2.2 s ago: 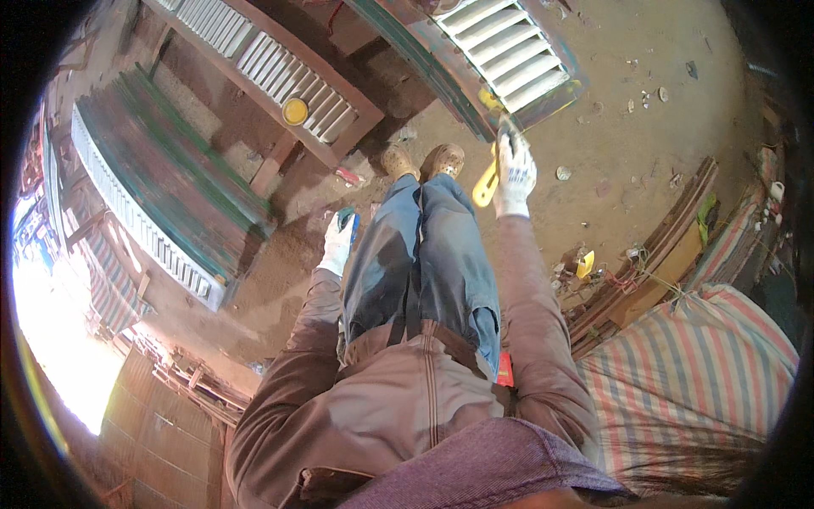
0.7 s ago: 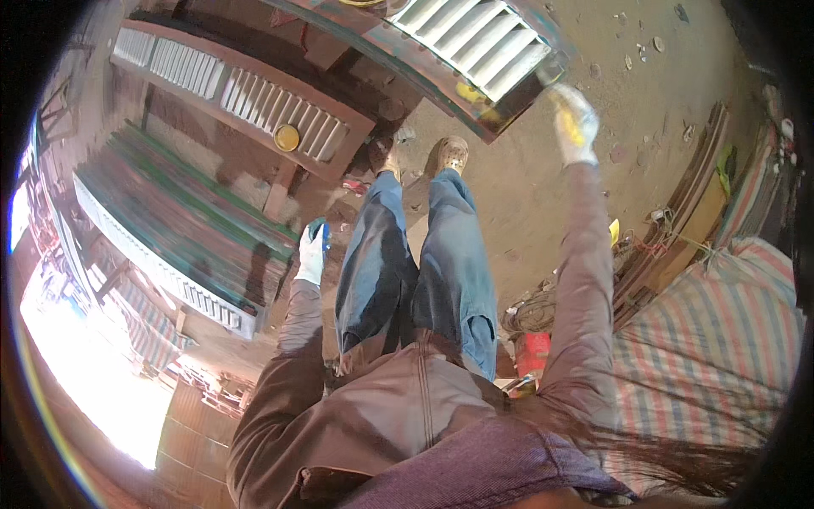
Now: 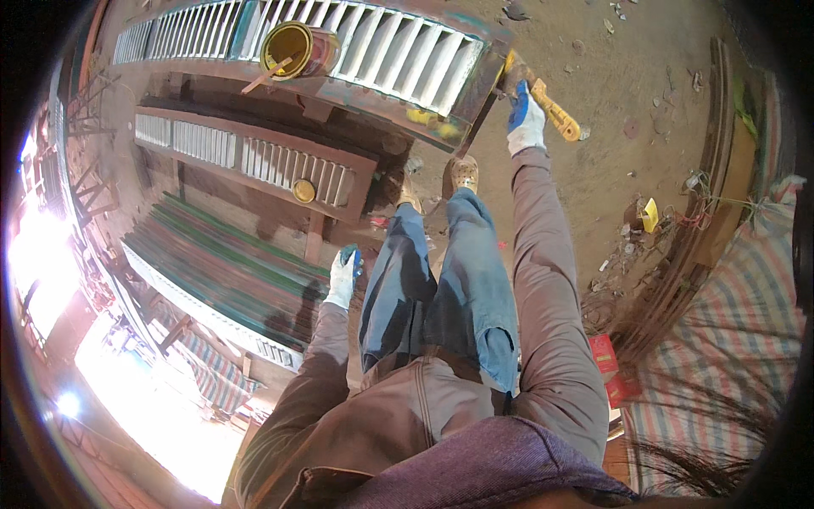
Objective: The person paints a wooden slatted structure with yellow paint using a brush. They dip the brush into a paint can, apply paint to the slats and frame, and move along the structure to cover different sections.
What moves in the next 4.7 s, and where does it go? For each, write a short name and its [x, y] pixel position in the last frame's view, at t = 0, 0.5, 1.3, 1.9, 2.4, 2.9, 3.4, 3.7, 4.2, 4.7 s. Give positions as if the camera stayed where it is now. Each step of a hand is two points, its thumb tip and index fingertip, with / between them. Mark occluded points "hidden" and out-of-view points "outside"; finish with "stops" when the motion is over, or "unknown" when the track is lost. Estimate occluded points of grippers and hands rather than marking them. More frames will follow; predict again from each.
putty knife with yellow handle: [539, 94] [461, 181] [417, 197] [411, 189] [421, 123] [312, 104] [411, 146] [357, 137] [420, 151] [525, 15]
left hand: [355, 251]/[355, 244] [360, 247]/[360, 240] [333, 261]/[335, 257] [332, 264]/[334, 260] [327, 260]/[329, 254] [321, 256]/[323, 251] [321, 255]/[323, 250] [317, 252]/[319, 247] [322, 240]/[325, 236] [395, 95]/[376, 83]
right hand: [523, 88]/[519, 86] [460, 169]/[458, 153] [424, 177]/[412, 161] [421, 169]/[413, 148] [421, 132]/[436, 118] [323, 105]/[330, 95] [414, 140]/[419, 126] [363, 132]/[364, 115] [410, 147]/[417, 136] [500, 18]/[500, 13]

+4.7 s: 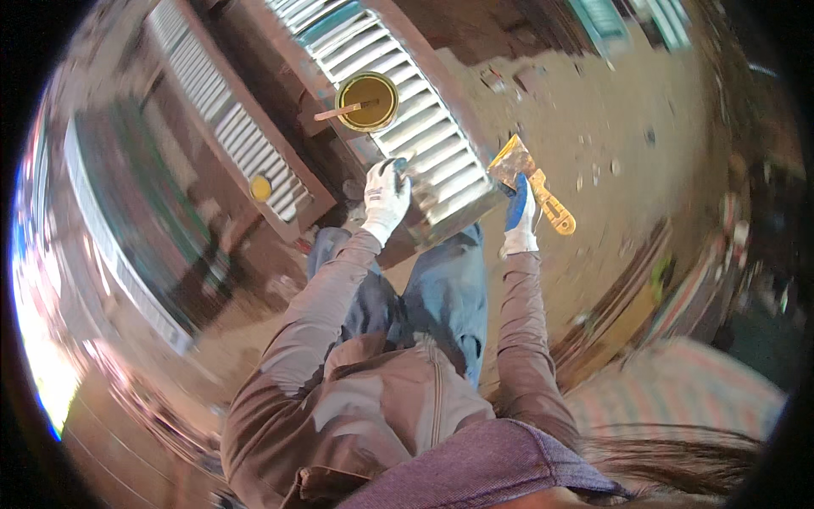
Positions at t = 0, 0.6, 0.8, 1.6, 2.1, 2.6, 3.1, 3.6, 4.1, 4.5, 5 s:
putty knife with yellow handle: [534, 183] [520, 108] [501, 85] [474, 72] [507, 135] [553, 197] [503, 114] [558, 221] [568, 210] [566, 216] [539, 237]
left hand: [403, 180]/[395, 161] [439, 154]/[412, 139] [439, 158]/[412, 140] [429, 156]/[406, 135] [429, 150]/[406, 132] stops
right hand: [517, 176]/[518, 168] [510, 106]/[495, 106] [494, 88]/[481, 90] [466, 66]/[447, 63] [498, 128]/[480, 125] [542, 184]/[525, 180] [487, 111]/[471, 110] [545, 212]/[533, 208] [550, 203]/[539, 201] [552, 209]/[539, 207] [535, 223]/[521, 218]

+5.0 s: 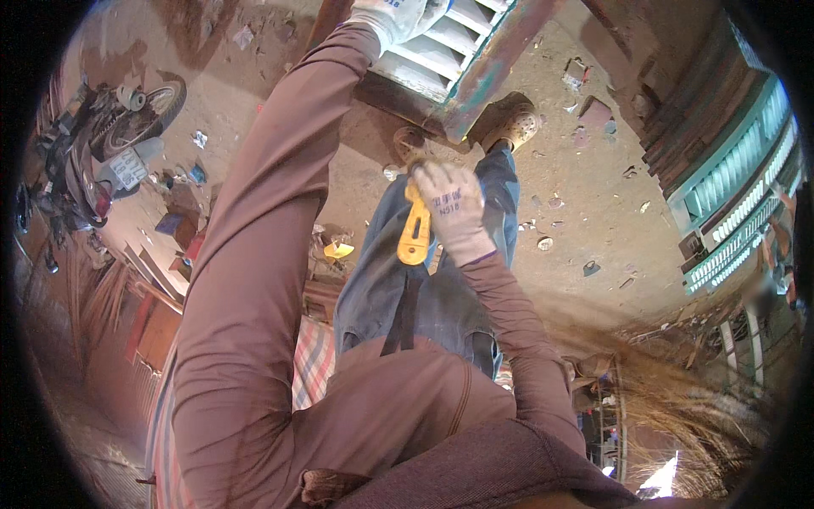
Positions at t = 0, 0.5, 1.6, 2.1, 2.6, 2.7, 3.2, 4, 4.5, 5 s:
putty knife with yellow handle: [417, 210] [479, 192] [595, 11] outside [617, 42] outside [573, 36] [614, 60] [573, 102] [629, 34]
right hand: [431, 192]/[425, 171] [464, 184]/[463, 176] [603, 7]/outside outside [606, 16]/[596, 0] outside [571, 20]/outside [603, 31]/[598, 8] [570, 71]/[560, 49] [616, 7]/outside

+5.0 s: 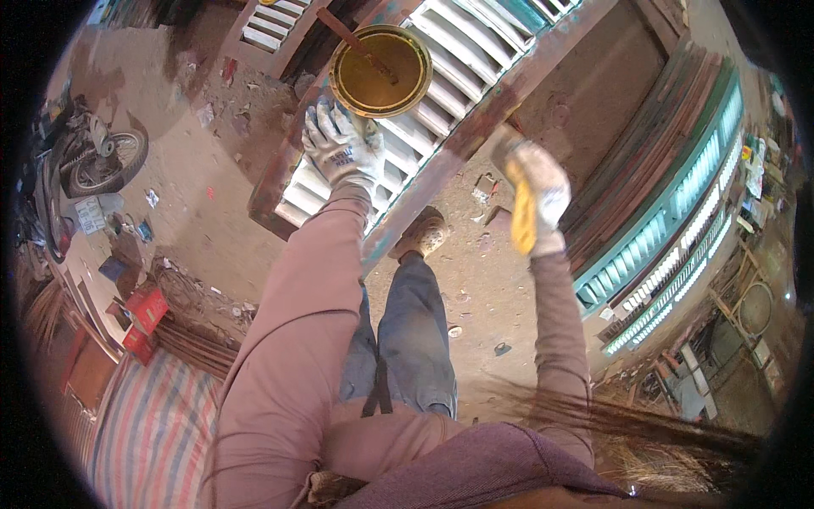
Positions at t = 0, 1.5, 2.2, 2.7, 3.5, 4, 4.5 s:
putty knife with yellow handle: [519, 193] [503, 205] [612, 133] [569, 106] [539, 139] [575, 90] [566, 96]
right hand: [514, 169]/[511, 153] [485, 195]/[477, 189] [587, 117]/[590, 106] [561, 91]/[552, 73] [540, 122]/[531, 104] [569, 81]/[563, 60] [562, 92]/[557, 71]

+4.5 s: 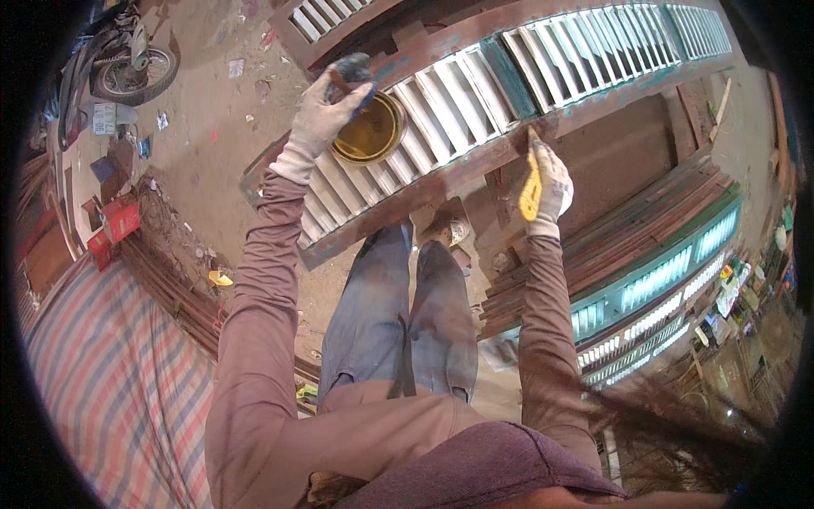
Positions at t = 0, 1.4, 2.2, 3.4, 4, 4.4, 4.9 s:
putty knife with yellow handle: [532, 174] [430, 182] [502, 149] [518, 162] [537, 158] [532, 142] [494, 137]
wooden stir stick: [343, 87] [332, 156] [325, 119] stops
left hand: [367, 87]/[363, 68] [342, 170]/[340, 157] [299, 106]/[291, 99] [334, 95]/[330, 98] stops
right hand: [529, 170]/[532, 150] [393, 181]/[396, 174] [515, 142]/[520, 122] [523, 144]/[524, 122] [540, 143]/[544, 124] [534, 125]/[540, 110] [502, 117]/[505, 99]

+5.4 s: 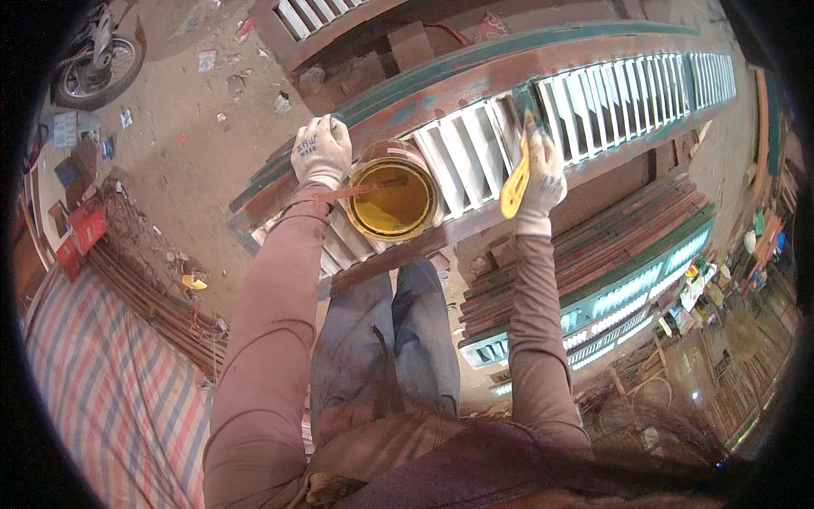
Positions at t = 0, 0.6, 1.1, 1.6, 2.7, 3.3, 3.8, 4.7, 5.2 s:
putty knife with yellow handle: [521, 165] [515, 151] [504, 159] [513, 153] [609, 231] [595, 197] [612, 182] [615, 196] [609, 218]
left hand: [337, 121]/[330, 120] [342, 121]/[334, 118] [341, 121]/[335, 121] [339, 123]/[332, 122] [323, 117]/[314, 115] [297, 117]/[285, 102] [290, 106]/[280, 102] [309, 110]/[298, 113] [309, 115]/[296, 112]
right hand: [526, 150]/[534, 128] [525, 139]/[533, 119] [515, 138]/[515, 120] [517, 137]/[529, 116] [599, 214]/[601, 208] [597, 183]/[599, 171] [616, 177]/[618, 160] [612, 183]/[613, 170] [608, 203]/[608, 192]

